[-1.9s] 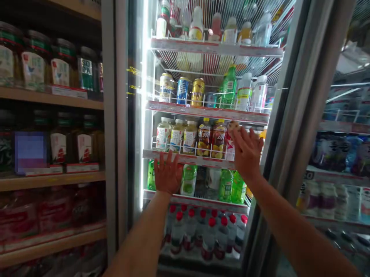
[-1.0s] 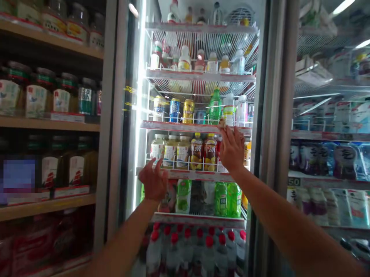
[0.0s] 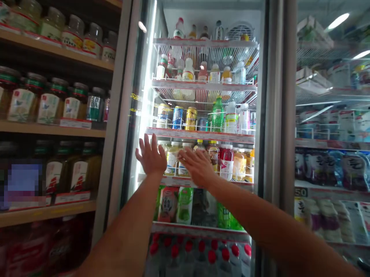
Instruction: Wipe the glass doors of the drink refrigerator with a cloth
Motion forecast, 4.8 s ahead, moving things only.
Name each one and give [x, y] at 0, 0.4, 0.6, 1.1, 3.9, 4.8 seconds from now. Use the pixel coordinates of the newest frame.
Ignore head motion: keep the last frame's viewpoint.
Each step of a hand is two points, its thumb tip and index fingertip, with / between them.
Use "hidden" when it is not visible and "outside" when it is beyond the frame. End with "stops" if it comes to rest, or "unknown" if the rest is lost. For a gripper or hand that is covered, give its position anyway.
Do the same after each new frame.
brown and white patterned cloth: [183, 156] [221, 114] [181, 170] [196, 151] [240, 136] [196, 182]
left hand: [161, 146]/[154, 135] [161, 146]/[154, 135] [161, 146]/[154, 135] [161, 147]/[154, 135] [163, 148]/[154, 136] [156, 179]/[144, 169]
right hand: [191, 163]/[179, 154] [219, 124]/[216, 109] [190, 180]/[177, 171] [198, 164]/[192, 150] [236, 151]/[230, 138] [197, 198]/[187, 186]

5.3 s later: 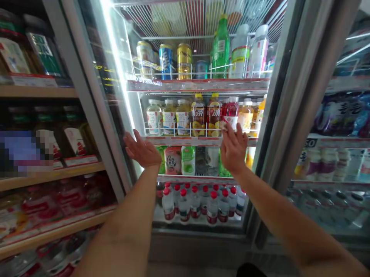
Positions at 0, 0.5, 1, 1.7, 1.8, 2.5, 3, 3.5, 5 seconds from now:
brown and white patterned cloth: [224, 127] [228, 118] [188, 150] [195, 144] [207, 123] [208, 116] [187, 122] [189, 129] [175, 127]
left hand: [147, 141]/[134, 131] [147, 142]/[134, 131] [147, 142]/[134, 132] [147, 142]/[134, 132] [147, 142]/[134, 132] [147, 142]/[134, 132] [146, 142]/[134, 132] [146, 142]/[134, 132] [159, 110]/[147, 96]
right hand: [221, 144]/[219, 129] [225, 136]/[221, 120] [197, 163]/[185, 153] [201, 157]/[190, 147] [210, 140]/[202, 127] [210, 135]/[203, 119] [195, 140]/[185, 127] [198, 144]/[187, 132] [186, 138]/[176, 129]

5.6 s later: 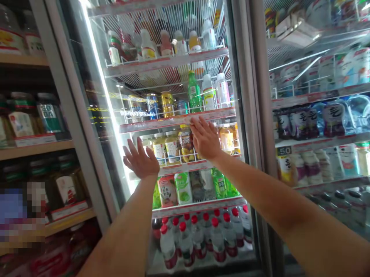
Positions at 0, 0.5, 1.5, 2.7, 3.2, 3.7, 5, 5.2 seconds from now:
brown and white patterned cloth: [194, 124] [171, 137] [161, 159] [183, 121] [174, 159] [216, 114] [172, 175] [170, 171]
right hand: [194, 137]/[187, 124] [179, 150]/[168, 142] [174, 167]/[162, 161] [188, 134]/[178, 121] [180, 169]/[169, 160] [217, 130]/[210, 115] [183, 183]/[171, 177] [183, 177]/[171, 173]

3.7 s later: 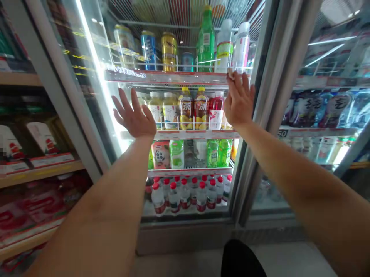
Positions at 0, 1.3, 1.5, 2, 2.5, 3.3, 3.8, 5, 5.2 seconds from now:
brown and white patterned cloth: [231, 75] [168, 138] [167, 134] [215, 98] [151, 108] [165, 120] [171, 112] [189, 95] [157, 78]
left hand: [143, 105]/[132, 93] [146, 105]/[132, 90] [147, 106]/[132, 89] [149, 106]/[132, 88] [149, 106]/[134, 87] [157, 117]/[158, 108] [178, 112]/[174, 97] [192, 110]/[197, 95] [166, 86]/[160, 65]
right hand: [227, 97]/[224, 75] [179, 148]/[168, 141] [180, 142]/[168, 137] [212, 115]/[204, 100] [161, 122]/[152, 106] [219, 116]/[218, 98] [219, 116]/[218, 99] [225, 116]/[230, 97] [225, 117]/[232, 98]

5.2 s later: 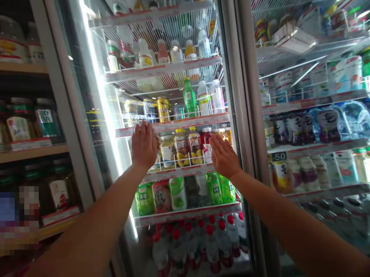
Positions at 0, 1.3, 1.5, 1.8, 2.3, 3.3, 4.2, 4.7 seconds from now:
brown and white patterned cloth: [150, 134] [148, 159] [126, 159] [193, 175] [144, 161] [191, 188] [146, 157] [183, 181]
left hand: [157, 138]/[152, 124] [152, 162]/[150, 147] [135, 160]/[125, 147] [193, 184]/[204, 174] [157, 167]/[150, 151] [191, 194]/[201, 186] [153, 160]/[145, 145] [182, 190]/[194, 183]

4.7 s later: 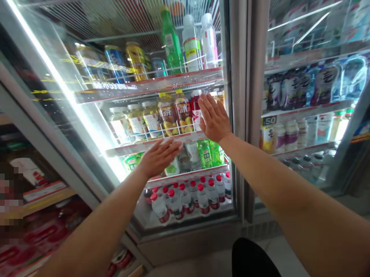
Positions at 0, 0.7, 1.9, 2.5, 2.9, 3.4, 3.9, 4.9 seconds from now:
brown and white patterned cloth: [171, 149] [181, 147] hidden [121, 124] [176, 115] [201, 105] [193, 113] [85, 98]
left hand: [170, 158]/[182, 151] [182, 153]/[192, 143] unknown
right hand: [202, 118]/[197, 97] [202, 117]/[197, 99] [201, 118]/[197, 99] [200, 118]/[195, 98] [201, 118]/[196, 99] [199, 124]/[194, 106] [198, 124]/[194, 111] [91, 117]/[73, 99]

